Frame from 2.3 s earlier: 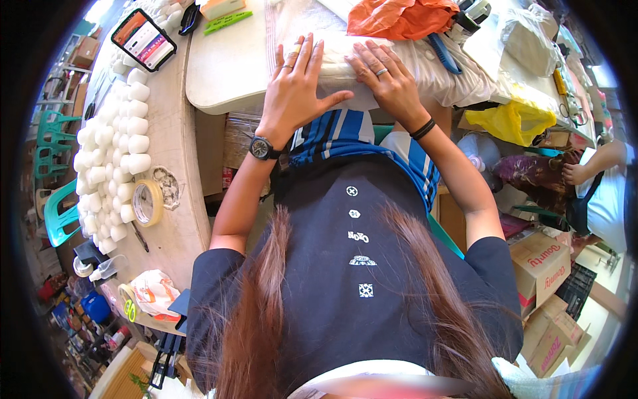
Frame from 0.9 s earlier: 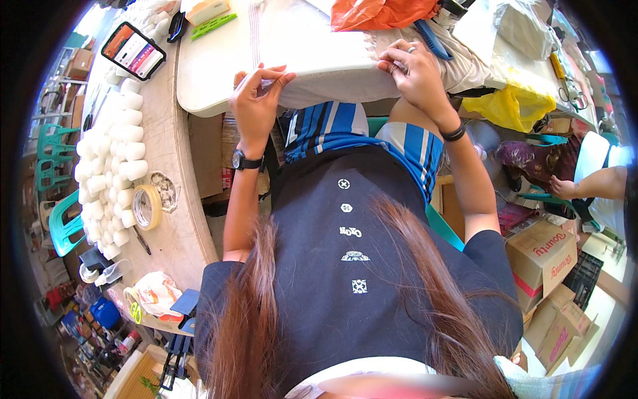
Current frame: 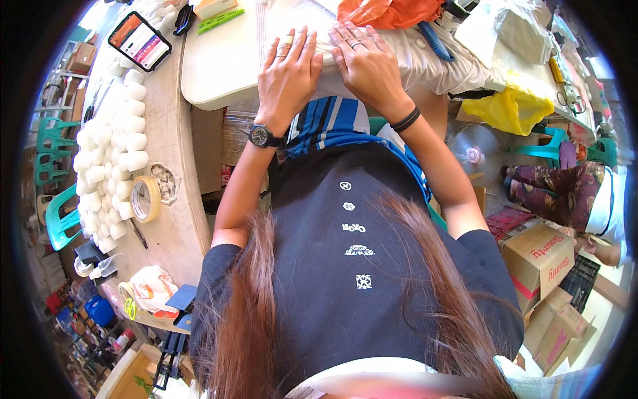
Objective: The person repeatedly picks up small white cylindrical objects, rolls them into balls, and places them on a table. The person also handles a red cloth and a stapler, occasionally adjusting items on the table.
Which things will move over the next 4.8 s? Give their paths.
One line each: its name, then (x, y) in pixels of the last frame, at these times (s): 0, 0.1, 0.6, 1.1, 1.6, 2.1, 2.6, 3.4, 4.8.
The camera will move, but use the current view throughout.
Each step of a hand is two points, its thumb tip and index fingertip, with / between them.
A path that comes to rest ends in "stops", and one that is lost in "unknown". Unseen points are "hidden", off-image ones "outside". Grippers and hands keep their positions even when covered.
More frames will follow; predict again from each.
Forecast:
white candles wrapped in clear plastic: (324, 47) (324, 47) (322, 39) (335, 35) stops
left hand: (321, 54)/(317, 30) (316, 53)/(313, 31) (309, 41)/(305, 19) stops
right hand: (335, 50)/(336, 30) (335, 50)/(336, 31) (336, 37)/(332, 16) (397, 14)/(401, 2) outside (445, 13)/(446, 21) (351, 49)/(356, 36) (370, 34)/(361, 20) (362, 35)/(355, 16)

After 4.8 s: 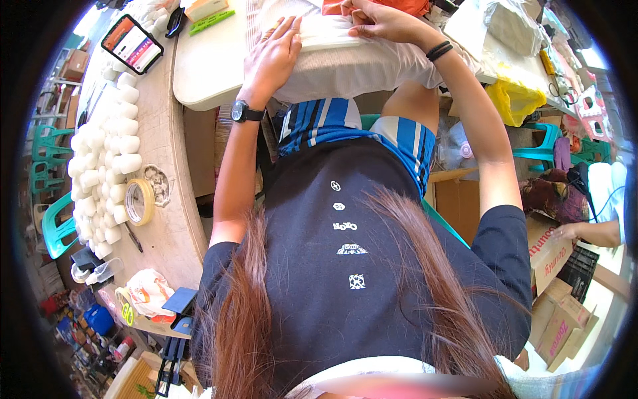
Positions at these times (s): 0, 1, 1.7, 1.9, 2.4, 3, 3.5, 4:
white candles wrapped in clear plastic: (322, 34) (323, 35) (318, 38) (309, 39) (297, 41) (321, 36) (316, 41) outside
left hand: (298, 37)/(298, 17) (290, 34)/(286, 13) (282, 32)/(276, 6) (281, 32)/(276, 6) (281, 30)/(281, 7) (282, 29)/(280, 6) (277, 85)/(270, 78) (301, 4)/outside
right hand: (351, 32)/(344, 14) outside/(444, 2) (387, 27)/(388, 23) (320, 58)/(330, 48) (298, 54)/(304, 29) (305, 23)/(307, 16) (275, 43)/(280, 31) outside

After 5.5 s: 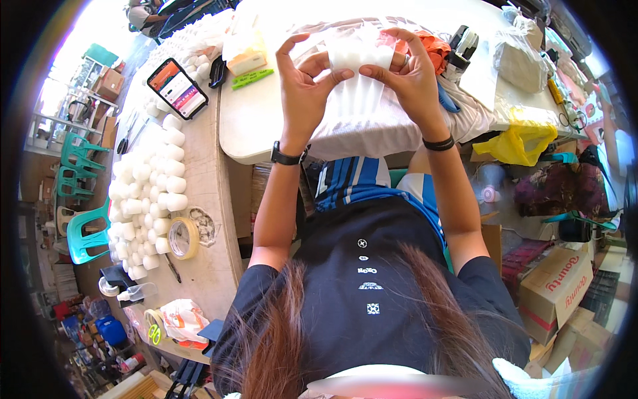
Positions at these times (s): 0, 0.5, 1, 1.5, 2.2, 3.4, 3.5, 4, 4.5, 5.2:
white candles wrapped in clear plastic: (357, 72) (355, 80) (353, 82) (349, 86) (351, 85) (360, 87) (362, 86) (365, 86) (373, 85) (365, 83)
left hand: (354, 74)/(310, 37) (348, 74)/(326, 44) (335, 58)/(331, 50) (337, 48)/(331, 52) (334, 48)/(349, 47) (363, 75)/(354, 64) (360, 75)/(354, 65) (364, 77)/(358, 67) (375, 91)/(375, 85) (372, 80)/(361, 77)
right hand: (363, 72)/(379, 38) (372, 73)/(377, 50) (373, 63)/(372, 56) (364, 54)/(368, 55) (374, 57)/(361, 51) (476, 55)/(461, 69) (464, 49)/(454, 60) (447, 66)/(452, 74) (412, 53)/(396, 64) (378, 73)/(380, 86)

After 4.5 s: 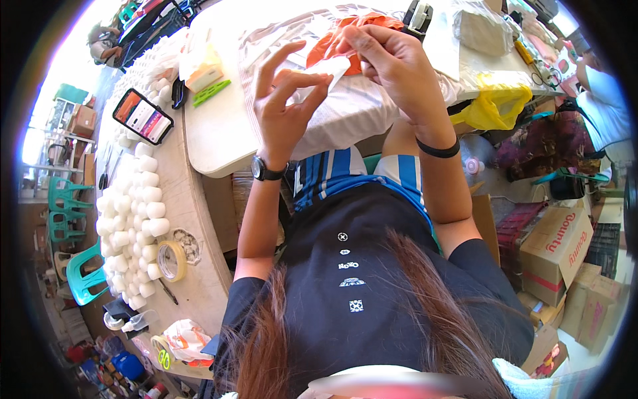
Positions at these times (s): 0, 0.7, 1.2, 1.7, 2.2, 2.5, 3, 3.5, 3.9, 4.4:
white candles wrapped in clear plastic: (321, 76) (315, 76) (308, 78) (311, 77) (309, 81) (303, 72) stops
left hand: (325, 81)/(323, 75) (320, 71)/(309, 70) (311, 65)/(302, 57) (314, 68)/(306, 64) (311, 61)/(304, 59) (306, 59)/(293, 53) (312, 58)/(287, 50) stops
right hand: (352, 35)/(340, 49) (325, 63)/(332, 75) (427, 28)/(433, 32) (331, 13)/(314, 29) (316, 54)/(308, 37) (307, 59)/(302, 34) (425, 33)/(431, 41) (403, 41)/(404, 48) (408, 42)/(415, 55) (415, 51)/(419, 55)

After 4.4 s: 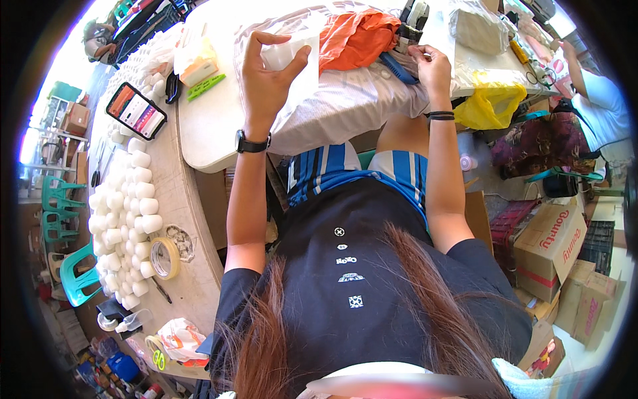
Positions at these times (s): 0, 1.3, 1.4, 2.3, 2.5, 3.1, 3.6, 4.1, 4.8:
white candles wrapped in clear plastic: (297, 68) (301, 63) (300, 66) (304, 65) (304, 63) (304, 69) (303, 73) (312, 66) (317, 58)
left hand: (309, 52)/(284, 42) (322, 58)/(299, 50) (320, 57)/(296, 46) (298, 61)/(290, 45) (303, 66)/(294, 46) (293, 69)/(286, 51) (318, 78)/(318, 63) (321, 76)/(320, 65) (313, 65)/(301, 47)
right hand: (411, 48)/(415, 51) (321, 32)/(323, 51) (325, 43)/(324, 58) (424, 25)/(413, 35) (418, 11)/(411, 17) (406, 39)/(412, 47) (320, 37)/(318, 57) (325, 52)/(329, 71) (349, 59)/(356, 63)

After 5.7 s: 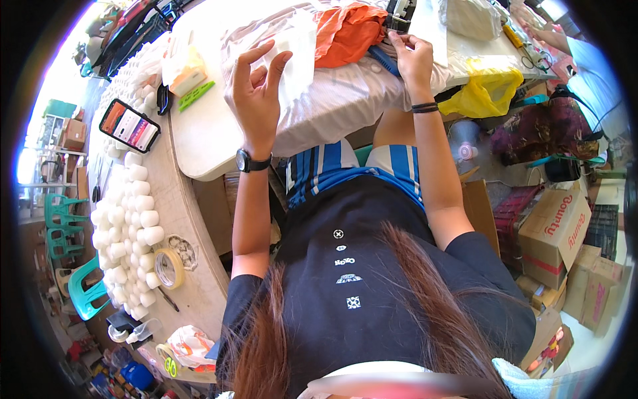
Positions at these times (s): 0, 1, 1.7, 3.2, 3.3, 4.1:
left hand: (284, 58)/(266, 47) (304, 66)/(291, 52) (299, 72)/(248, 35) (317, 45)/(288, 29) (316, 47)/(289, 30) (313, 57)/(287, 25)
right hand: (390, 34)/(394, 41) (295, 32)/(293, 49) (285, 61)/(302, 72) (398, 38)/(402, 41) (398, 38)/(402, 42) (312, 29)/(306, 47)

